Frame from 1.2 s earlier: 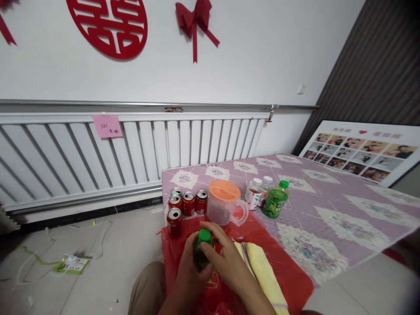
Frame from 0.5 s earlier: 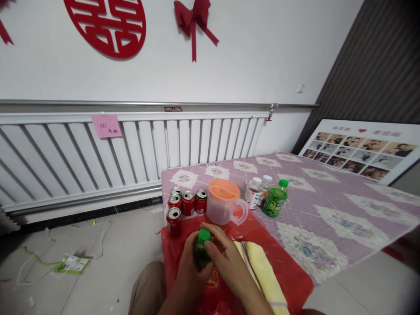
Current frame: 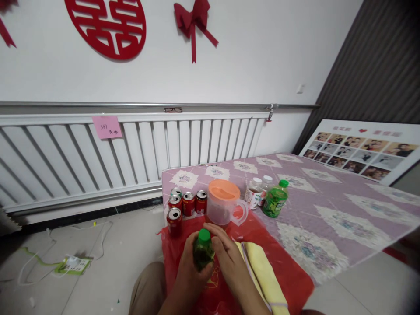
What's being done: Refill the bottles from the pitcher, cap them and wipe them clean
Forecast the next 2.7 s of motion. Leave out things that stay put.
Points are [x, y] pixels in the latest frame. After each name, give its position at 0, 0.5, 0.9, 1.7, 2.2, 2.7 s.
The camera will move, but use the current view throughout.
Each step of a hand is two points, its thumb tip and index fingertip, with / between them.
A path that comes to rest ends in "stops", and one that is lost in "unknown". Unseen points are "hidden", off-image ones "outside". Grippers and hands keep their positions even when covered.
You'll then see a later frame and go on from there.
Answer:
yellow cloth: [264, 276] [264, 276] [264, 276] [264, 276] [265, 268] [311, 294]
right hand: [214, 233]/[205, 226] [218, 229]/[208, 228] [204, 236]/[200, 227] [245, 251]/[245, 237] [250, 272]/[245, 255] [248, 265]/[248, 239]

